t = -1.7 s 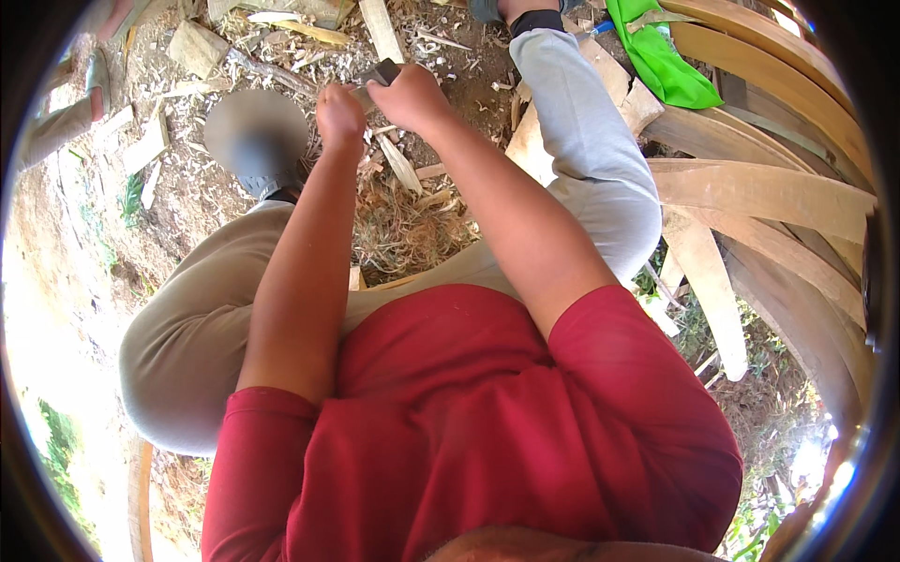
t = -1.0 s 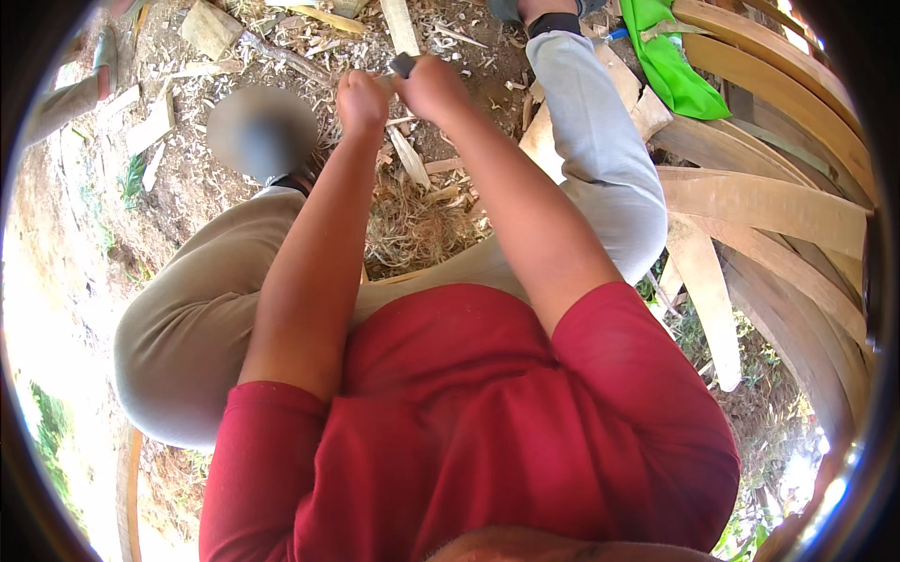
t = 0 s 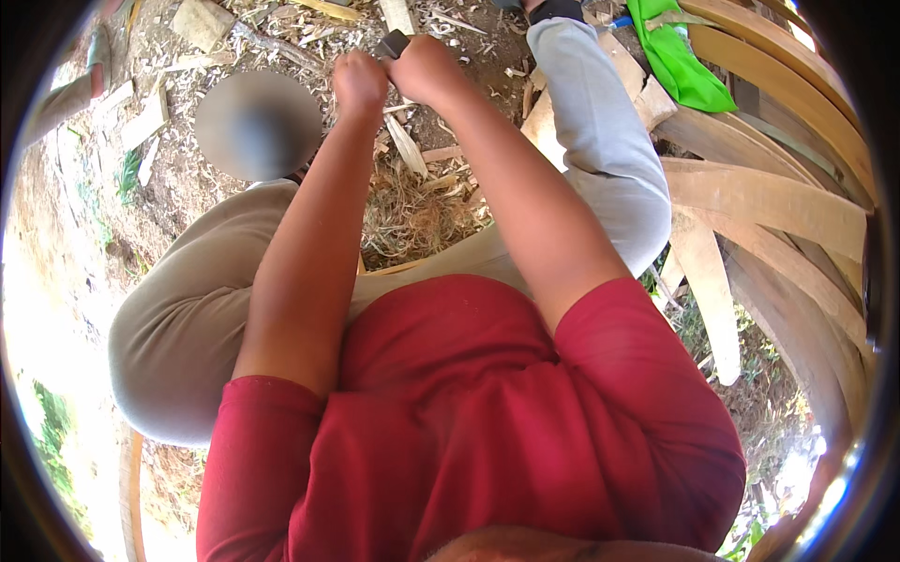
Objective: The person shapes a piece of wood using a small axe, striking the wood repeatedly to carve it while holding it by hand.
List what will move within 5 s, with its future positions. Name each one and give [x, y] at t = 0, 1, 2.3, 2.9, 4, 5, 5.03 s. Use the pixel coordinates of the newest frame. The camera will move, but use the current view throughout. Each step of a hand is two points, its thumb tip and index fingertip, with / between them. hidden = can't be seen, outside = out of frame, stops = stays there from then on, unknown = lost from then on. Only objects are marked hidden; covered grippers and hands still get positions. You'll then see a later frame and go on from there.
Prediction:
small axe with wooden handle: [395, 44] [394, 54] [398, 51] [405, 51] [400, 41] [428, 51] [433, 48]
left hand: [357, 60]/[365, 61] [357, 58]/[360, 64] [377, 66]/[362, 60] [366, 69]/[361, 65] [372, 59]/[364, 55] [362, 57]/[369, 60] [361, 51]/[373, 56]
right hand: [381, 61]/[399, 60] [390, 71]/[398, 63] [403, 74]/[399, 62] [399, 70]/[398, 55] [395, 67]/[400, 60] [423, 73]/[425, 63] [423, 69]/[427, 62]

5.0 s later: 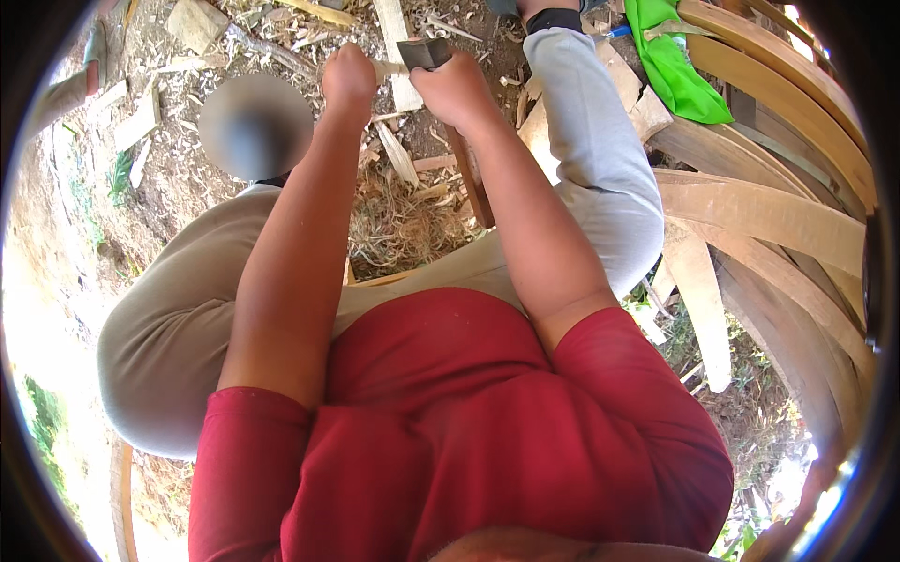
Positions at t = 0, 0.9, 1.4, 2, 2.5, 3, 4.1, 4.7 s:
small axe with wooden handle: [427, 55] [407, 31] [394, 50] [402, 48] [386, 51] [404, 58] stops
left hand: [354, 56]/[366, 60] [356, 57]/[365, 61] [357, 51]/[360, 61] [362, 58]/[354, 60] [361, 58]/[354, 61] [365, 67]/[358, 67] [369, 60]/[362, 60] [373, 63]/[364, 65]
right hand: [417, 76]/[421, 69] [404, 55]/[415, 46] [397, 70]/[406, 66] [400, 78]/[409, 66] [388, 79]/[394, 56] [404, 83]/[412, 68] stops

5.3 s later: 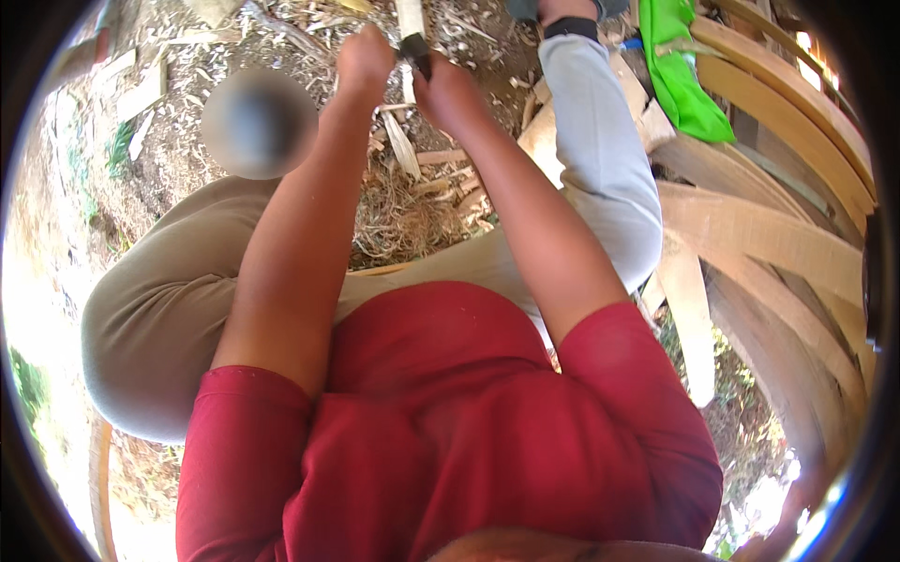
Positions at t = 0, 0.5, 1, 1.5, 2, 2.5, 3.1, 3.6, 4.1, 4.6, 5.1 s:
small axe with wooden handle: [416, 52] [405, 48] [420, 53] [414, 49] [406, 47] [414, 56] [490, 121] [617, 251] [562, 254] [691, 339] [533, 504]
pale tapered piece of wood: [395, 55] [386, 59] [393, 60] [390, 60] [387, 56] [394, 57] [382, 62] [622, 43] [601, 511] outside [382, 553]
left hand: [382, 53]/[375, 55] [369, 53]/[365, 57] [377, 59]/[365, 57] [374, 57]/[368, 58] [375, 59]/[367, 58] [380, 53]/[372, 53] [367, 56]/[367, 61] [457, 225]/[500, 33] [380, 512]/[544, 412] [241, 512]/[209, 497] [308, 505]/[314, 479]
right hand: [417, 75]/[423, 64] [405, 74]/[412, 68] [420, 81]/[425, 75] [413, 71]/[419, 68] [403, 69]/[413, 64] [417, 78]/[426, 71] [483, 46]/[481, 56] [680, 187]/[663, 176] [564, 234]/[562, 226] [671, 354]/[690, 307] [523, 483]/[560, 538]

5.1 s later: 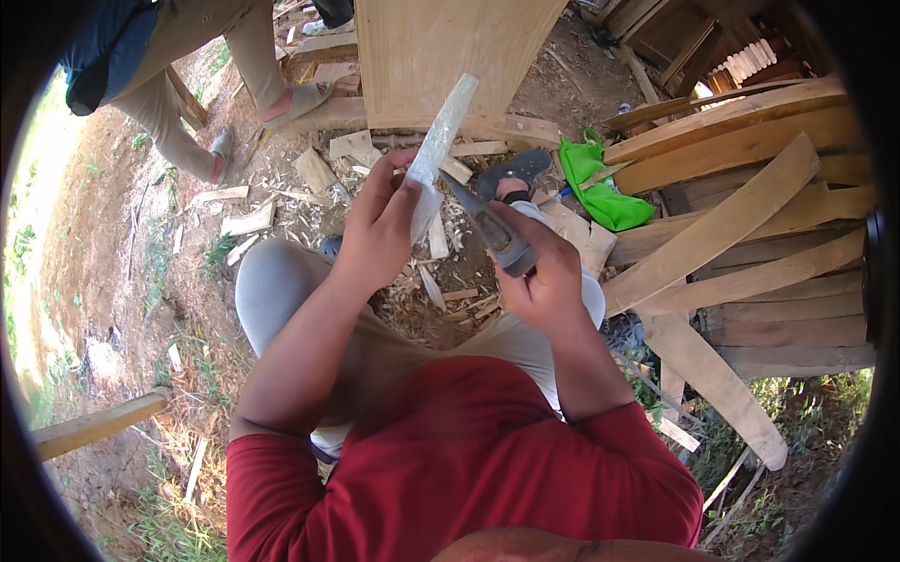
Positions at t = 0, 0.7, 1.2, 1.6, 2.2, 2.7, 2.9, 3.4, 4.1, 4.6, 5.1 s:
small axe with wooden handle: [499, 239] [483, 258] [484, 270] [479, 274] [475, 271] [479, 270] [480, 269] [478, 266] [493, 263] [498, 267] [615, 184]
pale tapered piece of wood: [436, 152] [455, 172] [460, 171] [465, 176] [469, 176] [470, 180] [472, 177] [476, 171] [470, 187] [478, 197] [482, 207]
left hand: [414, 183]/[424, 162] [440, 207]/[443, 174] [470, 256]/[471, 224] [466, 250]/[461, 213] [464, 248]/[459, 217] [465, 248]/[463, 217] [463, 249]/[461, 218] [469, 251]/[471, 221] [463, 235]/[469, 231] [464, 218]/[481, 237] [468, 219]/[480, 245]
right hand: [499, 254]/[498, 204] [472, 271]/[471, 209] [473, 280]/[471, 225] [476, 281]/[461, 233] [475, 271]/[464, 220] [481, 275]/[467, 223] [485, 272]/[468, 216] [497, 268]/[461, 222] [486, 290]/[480, 211] [499, 278]/[491, 218] [594, 188]/[603, 151]

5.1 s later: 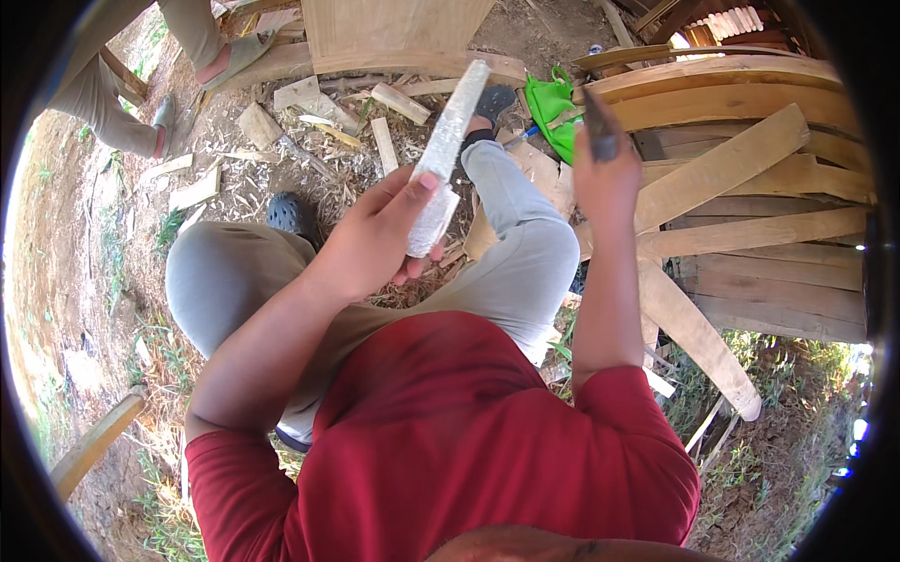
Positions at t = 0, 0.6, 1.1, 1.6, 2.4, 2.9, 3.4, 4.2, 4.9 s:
small axe with wooden handle: [600, 129] [456, 225] [463, 233] [459, 244] [448, 228] [435, 310] [437, 334] [474, 318] [454, 319]
pale tapered piece of wood: [444, 155] [444, 129] [434, 135] [440, 131] [434, 134] [426, 249] [422, 255] [411, 265] [423, 266]
left hand: [428, 171]/[444, 199] [419, 166]/[442, 172] [416, 156]/[439, 177] [404, 157]/[430, 166] [408, 167]/[433, 183] [405, 280]/[419, 299] [397, 295]/[414, 300] [396, 280]/[410, 297] [414, 317]/[424, 315]
right hand: [576, 133]/[588, 92] [455, 236]/[445, 170] [463, 241]/[450, 174] [454, 245]/[445, 168] [452, 236]/[439, 163] [436, 350]/[430, 260] [424, 386]/[418, 290] [451, 369]/[465, 271] [439, 359]/[456, 267]

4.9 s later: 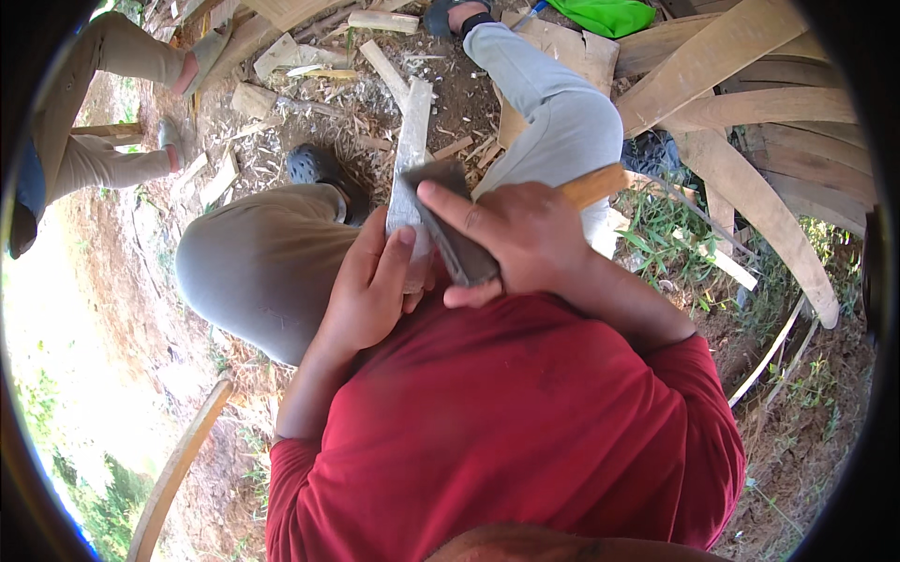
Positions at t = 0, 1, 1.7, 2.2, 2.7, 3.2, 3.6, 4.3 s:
small axe with wooden handle: [456, 232] [447, 248] [424, 224] [419, 225] [639, 36] [448, 232] [485, 108] [489, 128]
pale tapered piece of wood: [408, 180] [410, 168] [403, 135] [389, 141] [408, 207] [386, 158] [415, 192] [211, 25]
left hand: [409, 240]/[427, 233] [402, 235]/[416, 232] [398, 218]/[407, 194] [387, 219]/[399, 197] [400, 252]/[421, 258] [399, 225]/[402, 215] [427, 264]/[420, 243] [226, 76]/[248, 63]
right hand: [452, 280]/[442, 170] [443, 315]/[413, 207] [427, 295]/[390, 183] [423, 287]/[382, 183] [610, 33]/[634, 14] [448, 304]/[410, 193] [440, 142]/[446, 65] [488, 150]/[487, 101]

